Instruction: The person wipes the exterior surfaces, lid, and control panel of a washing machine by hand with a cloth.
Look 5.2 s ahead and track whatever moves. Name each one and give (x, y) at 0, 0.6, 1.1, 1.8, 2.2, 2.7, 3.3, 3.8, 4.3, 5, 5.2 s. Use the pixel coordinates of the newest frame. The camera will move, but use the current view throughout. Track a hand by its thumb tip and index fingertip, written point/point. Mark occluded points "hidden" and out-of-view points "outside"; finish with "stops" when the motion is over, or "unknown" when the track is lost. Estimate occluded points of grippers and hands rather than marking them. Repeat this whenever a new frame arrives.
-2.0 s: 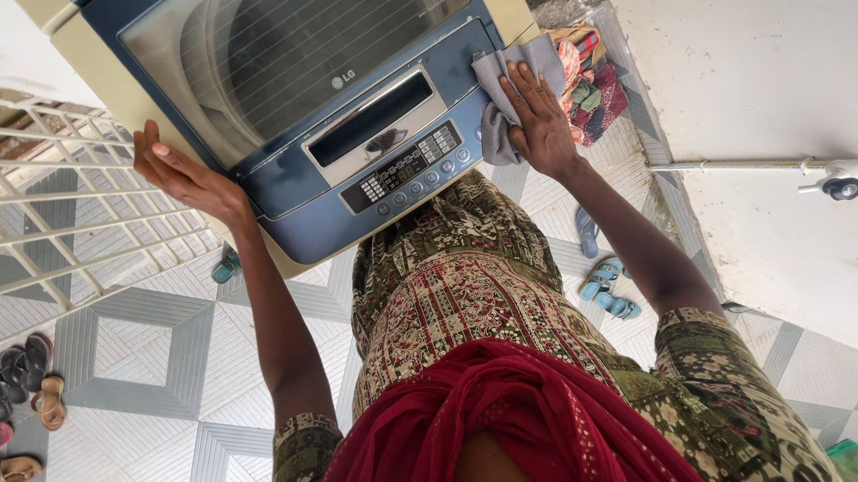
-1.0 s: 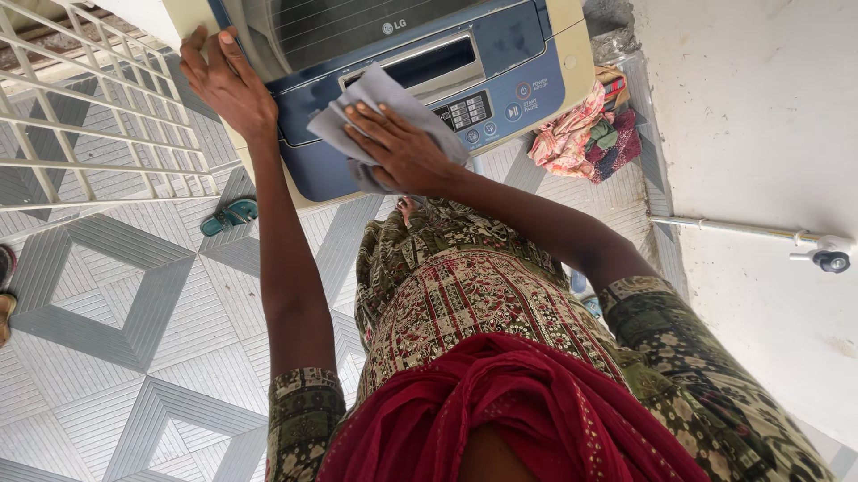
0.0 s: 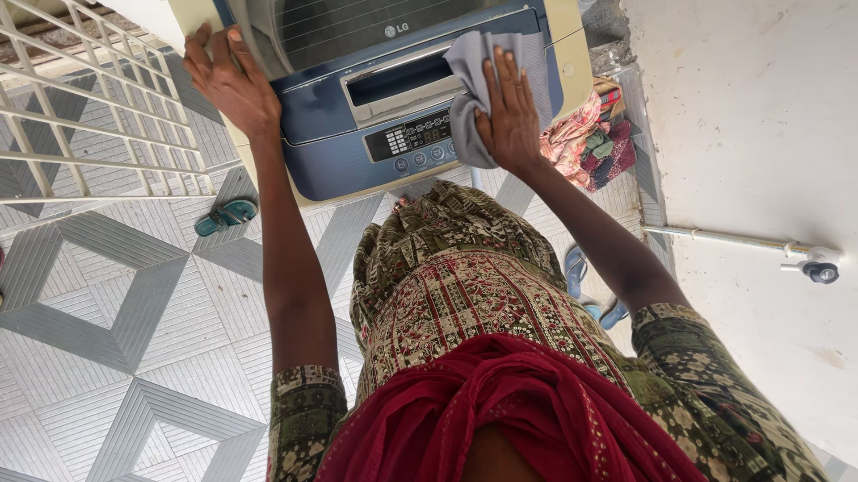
grey cleaning cloth: (493, 94) (343, 161) (472, 87) (544, 57) (543, 57) (537, 61) stops
left hand: (234, 32)/(238, 33) (261, 25)/(237, 19) (269, 39)/(252, 31) (398, 122)/(374, 88) (395, 126)/(375, 91) (393, 123)/(374, 91) (395, 119)/(374, 87) (394, 124)/(374, 90) stops
right hand: (484, 107)/(494, 60) (323, 214)/(291, 179) (461, 113)/(457, 68) (548, 24)/outside (546, 20)/outside (523, 33)/outside stops

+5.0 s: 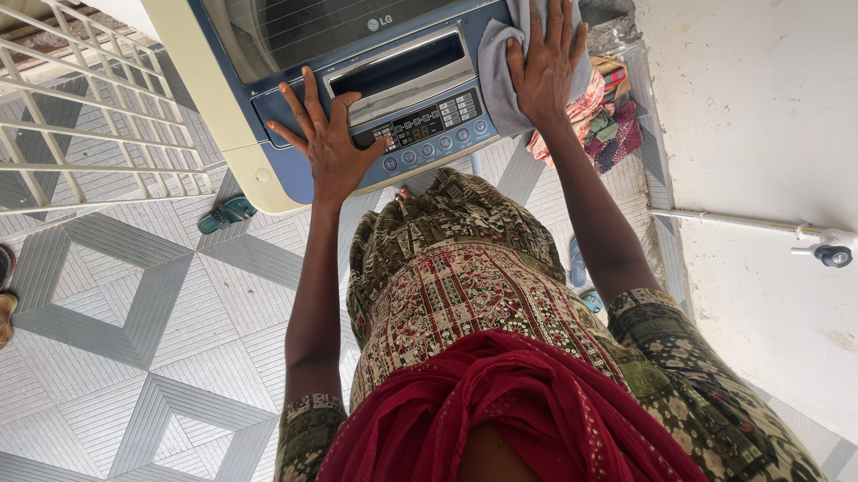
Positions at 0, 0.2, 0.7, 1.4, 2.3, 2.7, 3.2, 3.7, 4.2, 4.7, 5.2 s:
grey cleaning cloth: (527, 67) (527, 67) (527, 66) (502, 68) (500, 70) (496, 69) (482, 65) (470, 65) (485, 62) (518, 56) (499, 62)
left hand: (388, 141)/(360, 104) (387, 141)/(359, 104) (377, 130)/(359, 103) (390, 155)/(358, 101) (370, 140)/(356, 100) (358, 150)/(356, 102) (359, 152)/(357, 103) (365, 147)/(355, 96) (364, 139)/(353, 96) (366, 138)/(353, 95) (366, 126)/(350, 97)

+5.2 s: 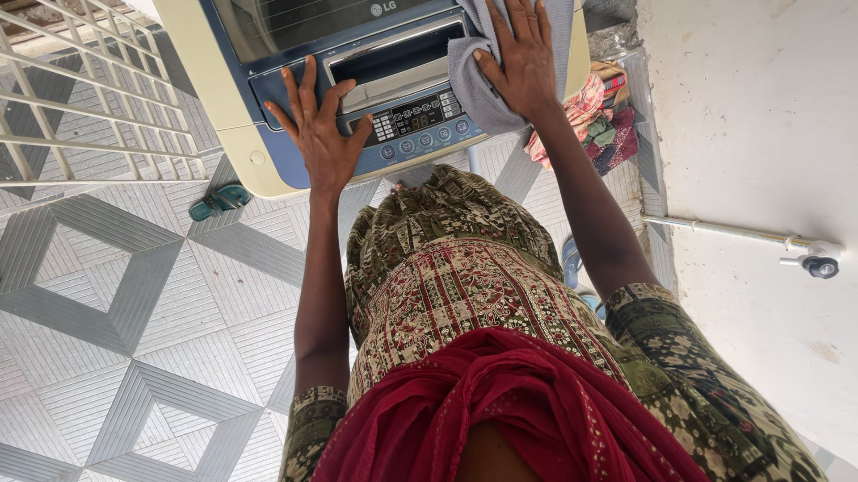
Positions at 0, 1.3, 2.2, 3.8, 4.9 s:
grey cleaning cloth: (507, 60) (508, 62) (510, 62) (466, 67) (348, 123)
left hand: (370, 119)/(354, 90) (383, 120)/(354, 95) (368, 115)/(355, 91) (398, 157)/(360, 93) (296, 123)/(264, 98)
right hand: (474, 51)/outside (479, 37)/outside (481, 36)/outside (417, 48)/(431, 2) (330, 179)/(303, 139)

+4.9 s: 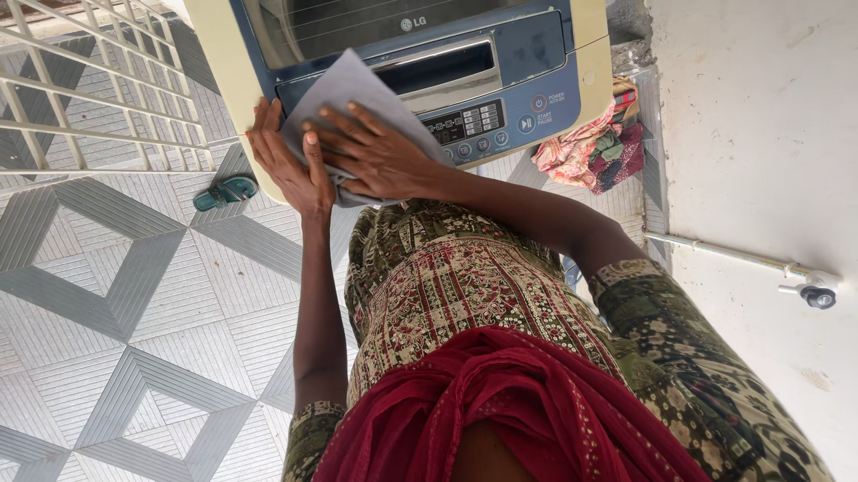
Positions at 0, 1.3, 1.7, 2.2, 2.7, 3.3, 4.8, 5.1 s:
grey cleaning cloth: (359, 130) outside outside outside outside outside (364, 67) (493, 22)
left hand: (310, 130)/(278, 102) (265, 124)/(234, 116) (264, 120)/(242, 115) (266, 121)/(245, 118) (411, 31)/(396, 7) outside (386, 60)/(372, 55) (525, 27)/(516, 4)
right hand: (338, 185)/(313, 143) (185, 28)/outside outside outside (429, 1)/outside outside outside outside

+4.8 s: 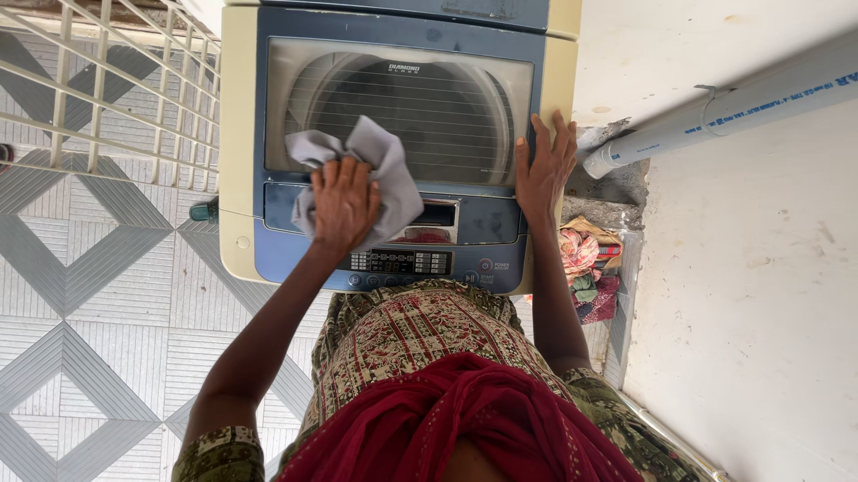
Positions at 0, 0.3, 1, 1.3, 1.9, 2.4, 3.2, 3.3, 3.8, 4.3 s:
grey cleaning cloth: (355, 181) (469, 187) (497, 87) (464, 88) (281, 50) (258, 154) (389, 215) (415, 214) (486, 206) (487, 160)
left hand: (375, 183)/(366, 173) (493, 201)/(491, 181) (523, 103)/(523, 63) (490, 97)/(484, 57) (311, 42)/(270, 3) (282, 165)/(236, 134) (412, 257)/(406, 205) (431, 260)/(431, 207) (485, 231)/(491, 197) (342, 157)/(339, 143)
right hand: (521, 139)/(534, 119) (541, 135)/(542, 116) (561, 137)/(548, 120) (557, 137)/(544, 121) (553, 136)/(539, 122) (549, 136)/(534, 123) (533, 171)/(550, 144) (501, 196)/(513, 167) (477, 231)/(499, 199) (471, 184)/(496, 148)

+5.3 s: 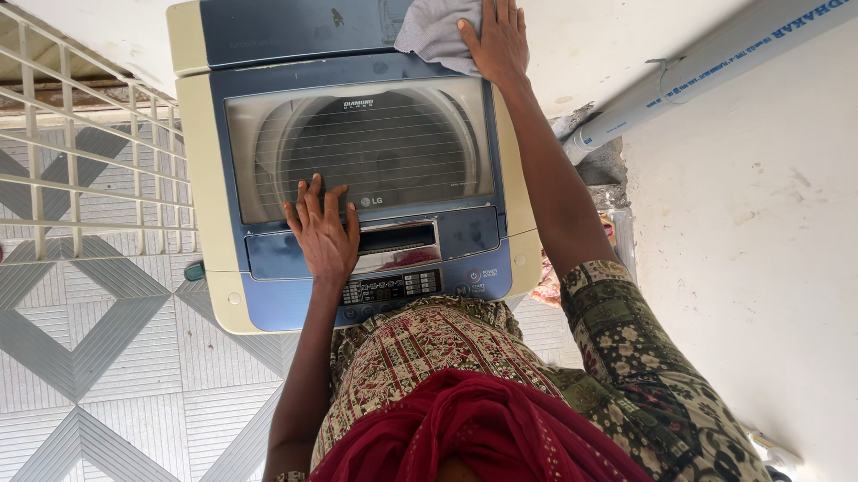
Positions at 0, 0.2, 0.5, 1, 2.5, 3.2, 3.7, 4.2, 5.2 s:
grey cleaning cloth: (449, 29) (460, 56) (472, 139) (474, 240) (315, 54) (237, 84) (263, 208) (360, 272) (364, 261)
left hand: (349, 205)/(341, 190) (348, 204)/(341, 189) (349, 204)/(341, 189) (279, 191)/(260, 179) (281, 196)/(256, 181) (286, 196)/(256, 179) (269, 243)/(255, 216) (258, 251)/(262, 231) (268, 249)/(260, 234)
right hand: (459, 25)/outside (465, 62)/(494, 23) (474, 168)/(501, 128) (473, 271)/(483, 231) (306, 63)/(313, 18) (226, 108)/(216, 70) (267, 259)/(244, 220) (367, 319)/(351, 290) (360, 302)/(353, 260)

